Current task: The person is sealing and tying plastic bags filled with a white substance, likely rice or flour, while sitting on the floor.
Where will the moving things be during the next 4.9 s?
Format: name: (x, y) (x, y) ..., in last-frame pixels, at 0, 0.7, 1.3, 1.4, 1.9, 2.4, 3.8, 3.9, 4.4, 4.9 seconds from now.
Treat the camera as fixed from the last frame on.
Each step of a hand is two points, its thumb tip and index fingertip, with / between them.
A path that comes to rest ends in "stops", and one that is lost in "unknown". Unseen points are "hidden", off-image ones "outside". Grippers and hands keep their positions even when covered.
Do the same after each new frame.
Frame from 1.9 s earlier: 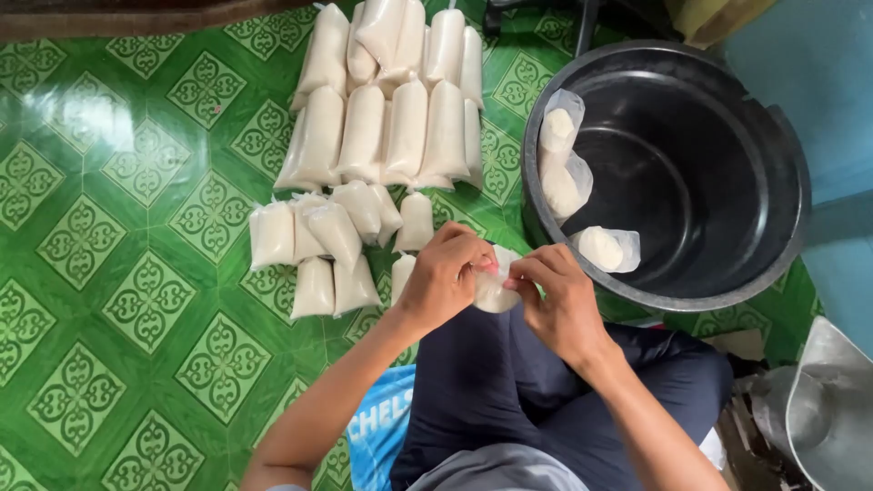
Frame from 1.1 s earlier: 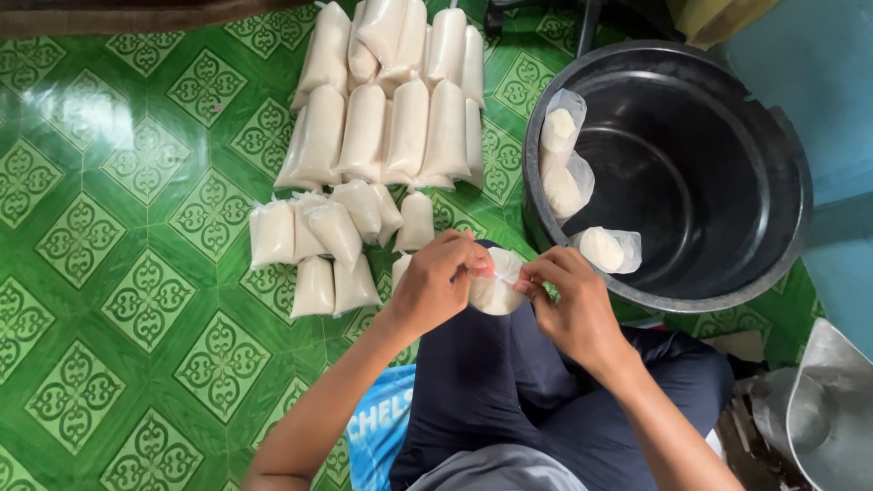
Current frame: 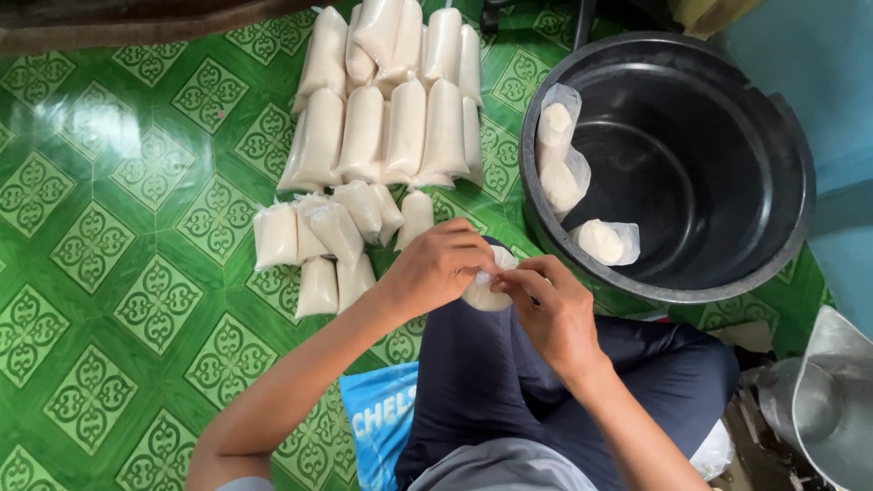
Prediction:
left hand: (485, 254)/(492, 269) (477, 252)/(490, 263) (478, 258)/(490, 272) (488, 258)/(491, 271) (505, 269)/(499, 254) (513, 274)/(503, 265) (508, 255)/(497, 217) (509, 262)/(498, 223) (515, 271)/(511, 262) (508, 243)/(493, 247)
right hand: (509, 273)/(505, 274) (502, 272)/(510, 284) (509, 280)/(523, 286) (512, 278)/(527, 285) (522, 253)/(507, 278) (499, 284)/(504, 277) (524, 260)/(512, 266) (518, 270)/(512, 271) (516, 281)/(513, 282) (514, 266)/(512, 276)

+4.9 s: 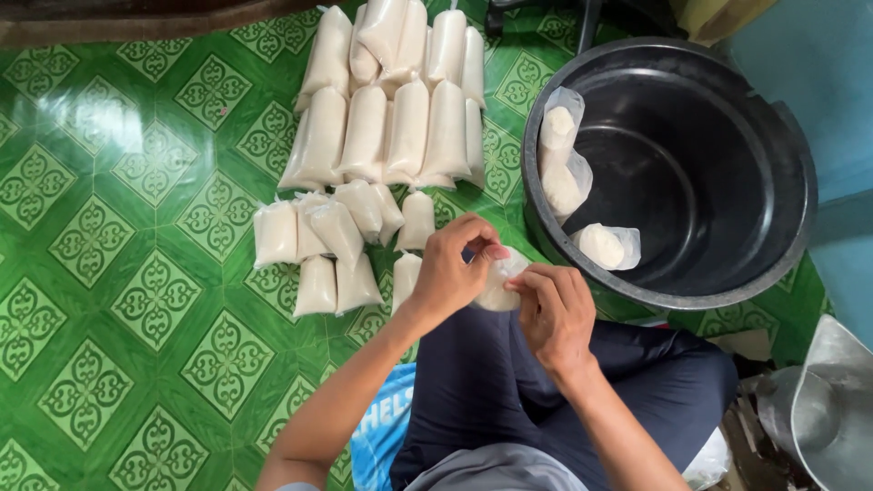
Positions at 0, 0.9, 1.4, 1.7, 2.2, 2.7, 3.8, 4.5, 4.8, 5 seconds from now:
left hand: (512, 246)/(497, 249) (492, 256)/(488, 261) (494, 253)/(488, 278) (498, 252)/(491, 267) (501, 262)/(492, 266) (499, 283)/(514, 261) (518, 272)/(475, 268) (525, 313)/(499, 239) (526, 319)/(508, 257) (521, 323)/(499, 259)
right hand: (518, 269)/(515, 279) (503, 283)/(508, 279) (509, 278)/(512, 287) (511, 277)/(514, 289) (515, 284)/(521, 293) (512, 293)/(513, 289) (522, 275)/(517, 291) (555, 272)/(549, 270) (524, 320)/(496, 342) (524, 299)/(460, 322)

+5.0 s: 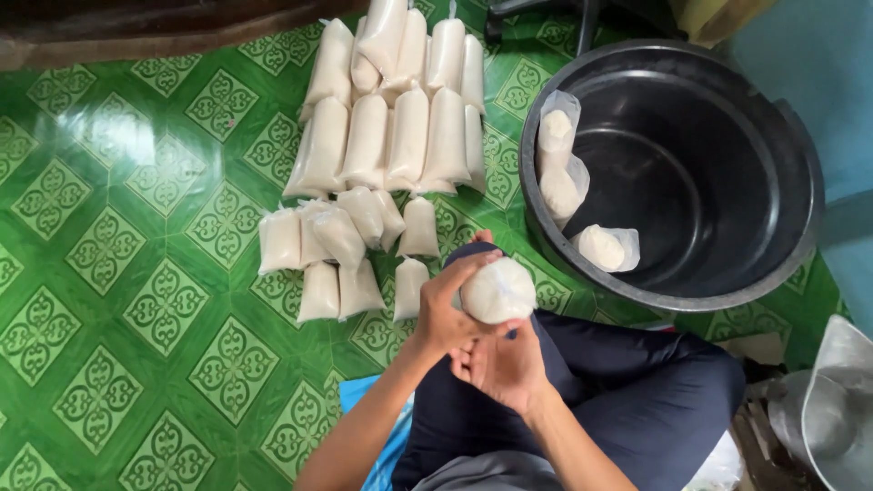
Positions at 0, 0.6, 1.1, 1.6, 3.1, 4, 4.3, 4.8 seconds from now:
long plastic bag of white grains: (498, 293) (559, 191) (529, 189) (452, 303) (396, 114) (377, 123) stops
left hand: (519, 321)/(497, 258) (543, 347)/(465, 274) (542, 335)/(461, 222) (381, 275)/(457, 280) (421, 134)/(380, 100) (458, 183)/(443, 155) (503, 291)/(482, 250) (603, 243)/(575, 243)
right hand: (526, 300)/(464, 323) (551, 214)/(562, 159) (491, 237)/(542, 157) (460, 316)/(460, 258) (465, 288)/(461, 281) (458, 277)/(452, 278) (513, 284)/(503, 285) (642, 250)/(647, 276)

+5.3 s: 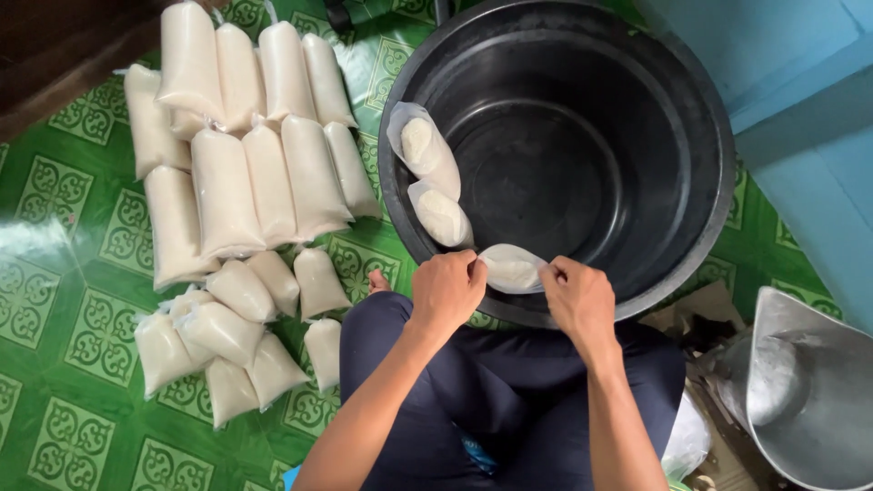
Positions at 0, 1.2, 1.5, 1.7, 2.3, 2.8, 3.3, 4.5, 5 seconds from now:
open plastic bag of white grains: (511, 270) (337, 381) (312, 354) (323, 334) (355, 331) (305, 337) (317, 335) (377, 346) (357, 349)
left hand: (476, 262)/(465, 283) (381, 406)/(339, 336) (345, 398)/(311, 332) (360, 389)/(321, 334) (376, 447)/(312, 314) (357, 388)/(291, 318) (359, 383)/(302, 323) (361, 417)/(279, 404) (256, 458)/(304, 349)
right hand: (549, 272)/(557, 294) (350, 345)/(388, 384) (395, 367)/(381, 314) (348, 412)/(352, 301) (343, 406)/(369, 319) (374, 379)/(374, 325) (369, 396)/(371, 314) (356, 392)/(386, 322) (412, 380)/(404, 301)

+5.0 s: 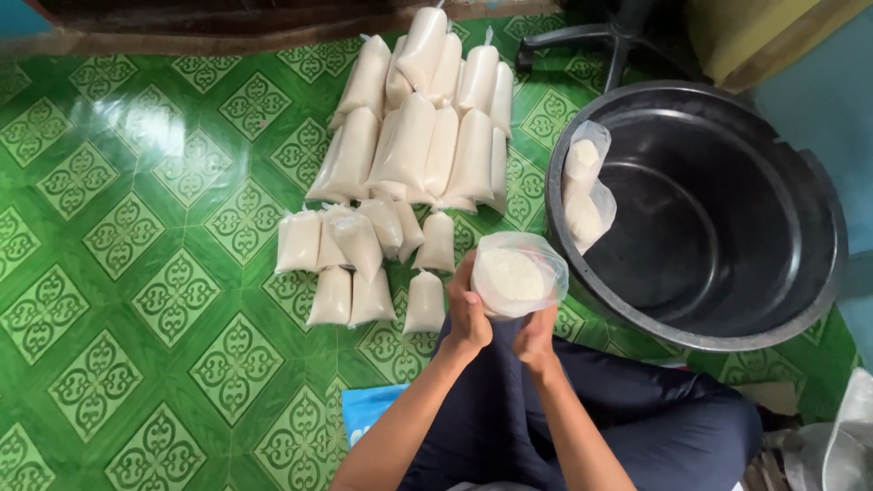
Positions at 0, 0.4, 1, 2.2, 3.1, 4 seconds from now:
left hand: (460, 297)/(500, 247) (470, 301)/(510, 256) (495, 305)/(507, 245) (507, 257)/(515, 244) (504, 266)/(509, 241) (477, 273)/(514, 244)
right hand: (532, 331)/(537, 272) (568, 293)/(520, 249) (590, 280)/(551, 242) (525, 262)/(519, 245) (538, 300)/(546, 266) (562, 272)/(565, 250)

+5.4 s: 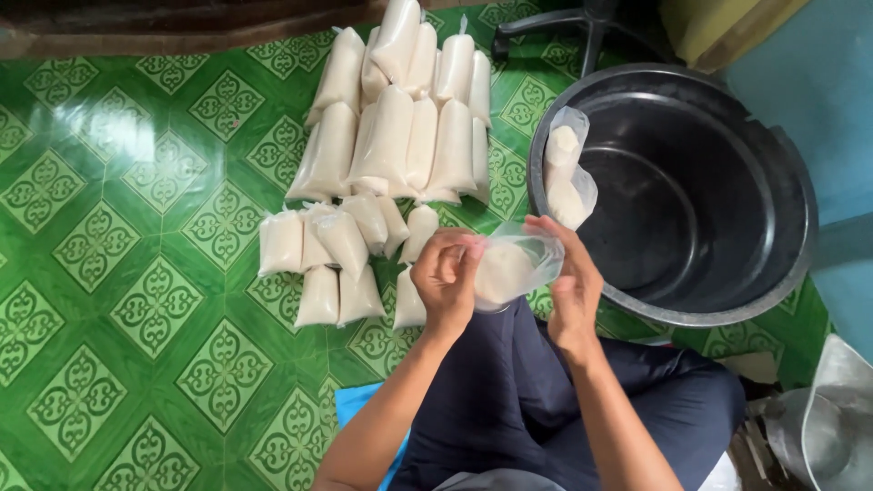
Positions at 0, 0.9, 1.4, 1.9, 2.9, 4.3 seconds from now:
open plastic bag of white grains: (507, 269) (492, 274) (506, 273) (511, 320) (518, 340) (532, 407)
left hand: (480, 244)/(474, 242) (476, 266)/(454, 225) (537, 305)/(513, 257) (531, 356)/(523, 293) (540, 373)/(522, 319) (540, 450)/(536, 383)
right hand: (565, 280)/(536, 215) (562, 263)/(569, 265) (572, 245)/(571, 248) (601, 323)/(569, 240) (592, 312)/(577, 308) (570, 360)/(615, 366)

